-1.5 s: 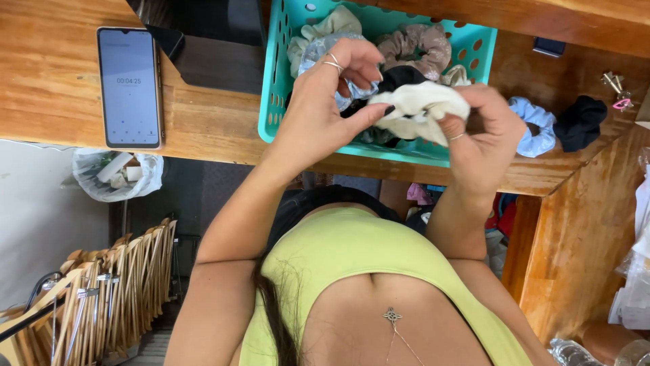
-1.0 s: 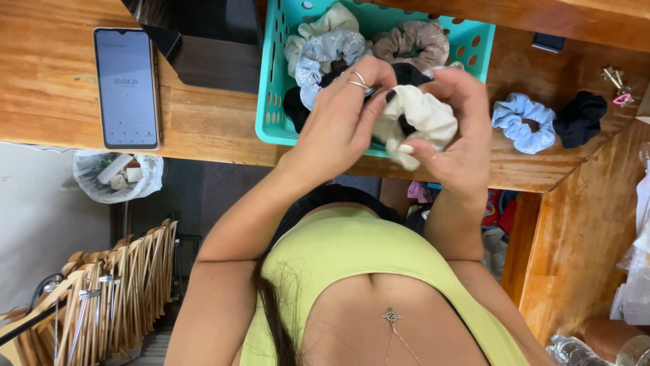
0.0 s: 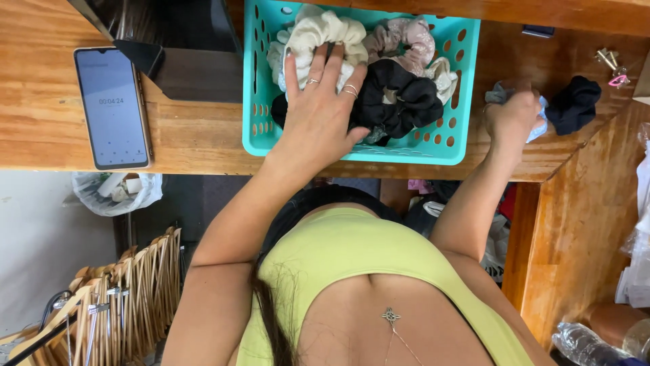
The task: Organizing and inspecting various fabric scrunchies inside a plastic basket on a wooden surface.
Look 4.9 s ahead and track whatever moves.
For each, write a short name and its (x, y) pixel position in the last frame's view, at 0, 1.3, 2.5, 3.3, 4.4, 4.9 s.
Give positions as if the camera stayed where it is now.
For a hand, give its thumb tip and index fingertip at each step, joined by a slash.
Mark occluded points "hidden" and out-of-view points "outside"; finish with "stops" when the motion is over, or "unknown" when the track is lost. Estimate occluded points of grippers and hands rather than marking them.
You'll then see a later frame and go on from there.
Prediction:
cream scrunchie: (325, 43) (309, 55) stops
light blue patterned scrunchie: (516, 109) (379, 117) (399, 113) (359, 142) stops
black scrunchie: (573, 105) (573, 105) (563, 101) (394, 94) (378, 144) (383, 111)
left hand: (365, 136)/(362, 70) (352, 87)/(368, 68) (411, 159)/(395, 124) (341, 70)/(337, 53) (385, 93)/(391, 85) (379, 98)/(390, 80)
right hand: (494, 105)/(506, 84) (408, 132)/(440, 75) (537, 112)/(558, 97) (458, 130)/(457, 92) (387, 123)/(402, 77) (397, 115)/(433, 44)

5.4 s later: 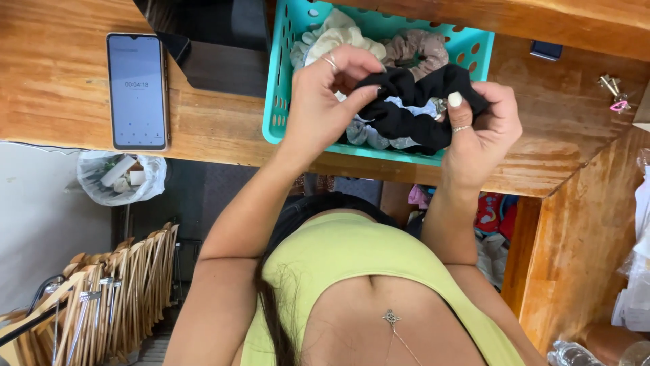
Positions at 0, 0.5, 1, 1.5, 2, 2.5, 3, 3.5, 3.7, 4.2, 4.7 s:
cream scrunchie: (343, 43) (343, 43) (349, 50) (400, 106) (409, 118) (520, 105) (509, 83) (498, 88) stops
black scrunchie: (421, 105) (406, 86) (417, 76) stops
light blue patterned scrunchie: (317, 93) (317, 93) (317, 93) (317, 93) (317, 93) (317, 93) (343, 66) (402, 97) (398, 100) (448, 101) (554, 97)
left hand: (375, 84)/(376, 67) (362, 81)/(373, 64) (333, 103)/(348, 86) (371, 91)/(386, 81) (393, 102)/(394, 95) (365, 100)/(368, 73) (322, 96)/(343, 81) (370, 77)/(382, 51) (355, 69)/(359, 36) (391, 103)/(389, 81) (359, 96)/(413, 71)
right hand: (456, 92)/(471, 92) (410, 121)/(419, 96) (418, 105)/(423, 78) (415, 117)/(433, 90) (427, 142)/(461, 103) (542, 107)/(573, 104) (488, 91)/(484, 79) (401, 136)/(433, 72) (430, 123)/(455, 92) (484, 115)/(524, 103) (550, 105)/(555, 100)

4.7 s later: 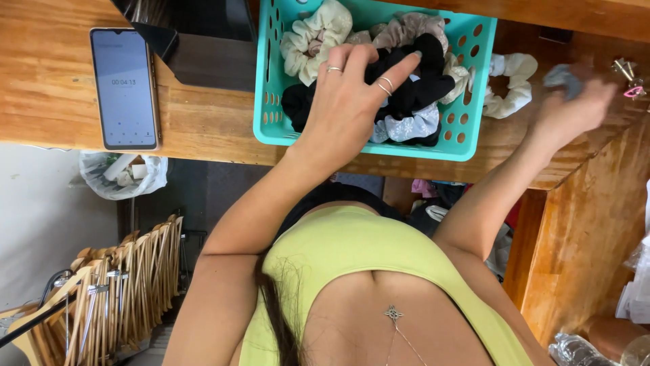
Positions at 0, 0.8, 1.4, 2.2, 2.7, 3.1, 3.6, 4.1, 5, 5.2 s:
light blue patterned scrunchie: (406, 125) (406, 125) (420, 95) (399, 106) (598, 72) (492, 125) stops
black scrunchie: (416, 76) (416, 76) (416, 76) (416, 76) (416, 76) (389, 67) (409, 82) (416, 84) (496, 89) (496, 89)
light blue patterned scrunchie: (565, 81) (539, 101) stops
black satin scrunchie: hidden hidden hidden hidden hidden hidden hidden hidden (361, 98) (386, 79)
left hand: (355, 86)/(412, 58) (358, 68)/(356, 54) (397, 98)/(409, 73) (380, 111)/(379, 86) (358, 90)/(381, 45) (369, 62)/(376, 53) (377, 65)/(381, 68) (381, 91)/(378, 59) (347, 86)/(347, 89) (371, 77)/(369, 81)
right hand: (561, 90)/(565, 85) (443, 123)/(443, 104) (479, 82)/(487, 77) (426, 112)/(439, 97) (583, 80)/(593, 79) (513, 95)/(523, 82) (450, 91)/(465, 67) (472, 84)/(495, 75) (529, 78)/(547, 68) (399, 126)/(441, 47)

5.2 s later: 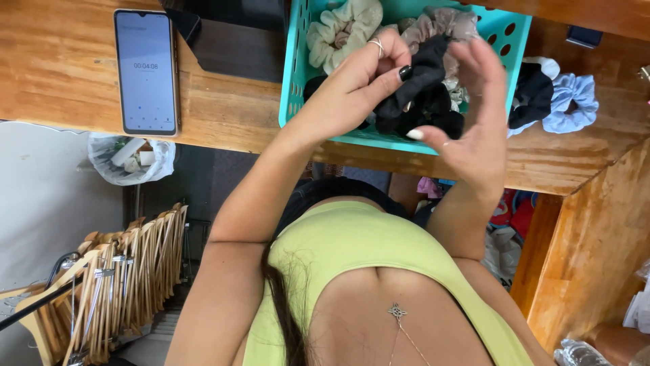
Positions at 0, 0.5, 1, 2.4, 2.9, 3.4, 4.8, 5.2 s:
black satin scrunchie: (416, 76) (398, 91) (434, 100) (565, 70) stops
black satin scrunchie: (427, 114) (427, 114) hidden (436, 98) (440, 86) (435, 112) (566, 101) (566, 101)
grey patterned scrunchie: hidden hidden hidden hidden hidden hidden (398, 101) (422, 105)
left hand: (400, 74)/(398, 78) (389, 69)/(393, 75) (431, 119)/(433, 77) (410, 98)/(407, 82) (395, 66)/(382, 65) (424, 89)/(432, 74) (375, 99)/(374, 99) (409, 94)/(418, 84)
right hand: (425, 124)/(474, 46) (413, 104)/(427, 54) (444, 107)/(471, 68) (580, 81)/(615, 72) (472, 97)/(491, 78) (430, 115)/(466, 62) (572, 85)/(596, 60) (435, 116)/(444, 74)

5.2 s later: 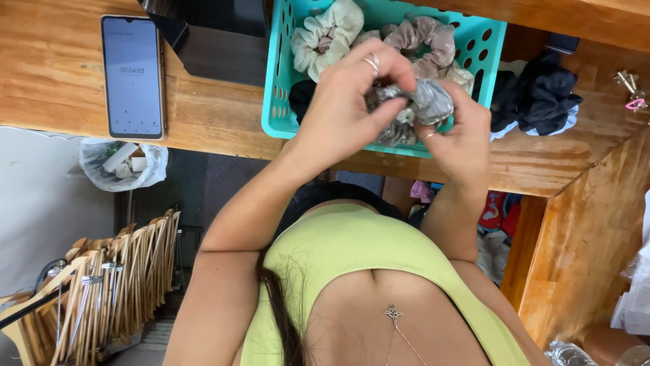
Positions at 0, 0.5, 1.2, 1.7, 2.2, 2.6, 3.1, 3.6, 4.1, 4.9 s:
grey patterned scrunchie: (408, 110) (425, 83) (581, 98) (557, 83) (565, 75) stops
cream scrunchie: (326, 39) (326, 39) (326, 39) (332, 26) (409, 84) (398, 110) (409, 112) (539, 77) hidden hidden
black scrunchie: (302, 99) (302, 99) (302, 99) (302, 99) (302, 99) (302, 99) (302, 99) (302, 99) (340, 114) (415, 101)
left hand: (395, 99)/(403, 89) (415, 106)/(409, 41) (358, 82)/(363, 54) (340, 90)/(341, 72) (380, 88)/(379, 75) (422, 125)/(423, 66) (397, 119)/(418, 59) (356, 98)/(363, 70) (320, 95)/(329, 92) (386, 92)/(396, 59)
right hand: (423, 121)/(430, 80) (432, 126)/(459, 79) (567, 114)/(630, 97) (553, 99)/(560, 81) (442, 107)/(467, 76) (418, 121)/(438, 83) (436, 124)/(470, 89) (550, 81)/(580, 74) (559, 80)/(568, 70) (460, 91)/(477, 69)

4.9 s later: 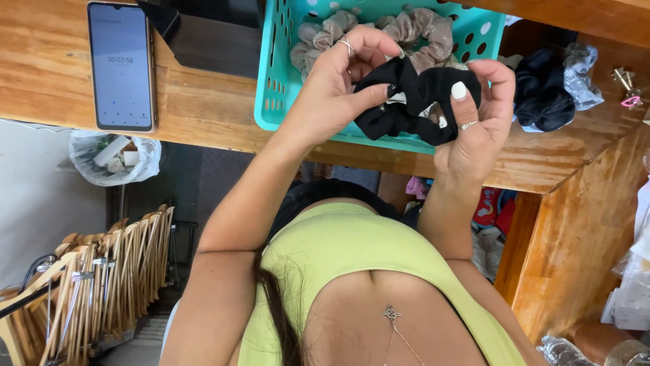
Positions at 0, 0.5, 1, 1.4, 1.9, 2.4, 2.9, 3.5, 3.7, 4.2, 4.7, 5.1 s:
black scrunchie: (416, 100) (412, 82) (554, 110) (569, 121) (548, 150) stops
pale pink satin scrunchie: (335, 30) (335, 30) (335, 30) (332, 43) (380, 20) (403, 77) (394, 109) (610, 97) (638, 115) (615, 119) (576, 127) (576, 127)
pale pink satin scrunchie: (307, 51) (307, 51) (307, 51) (307, 51) (307, 51) (307, 51) (307, 51) (307, 51) (307, 51) (319, 64) (387, 102) (392, 124)
left hand: (386, 89)/(396, 55) (394, 93)/(396, 28) (353, 74)/(354, 42) (326, 90)/(345, 66) (368, 75)/(366, 53) (361, 95)/(344, 79) (384, 81)/(389, 71) (354, 102)/(357, 76) (330, 103)/(337, 104) (349, 108)/(324, 105) (371, 76)/(389, 54) (408, 110)/(419, 84)
right hand: (460, 89)/(478, 67) (404, 120)/(455, 39) (571, 129)/(612, 106) (559, 130)/(572, 112) (486, 93)/(515, 72) (447, 90)/(455, 73) (434, 106)/(442, 83) (627, 125)/outside (624, 126)/outside (600, 96)/(603, 96) (415, 101)/(431, 75) (428, 107)/(457, 79)

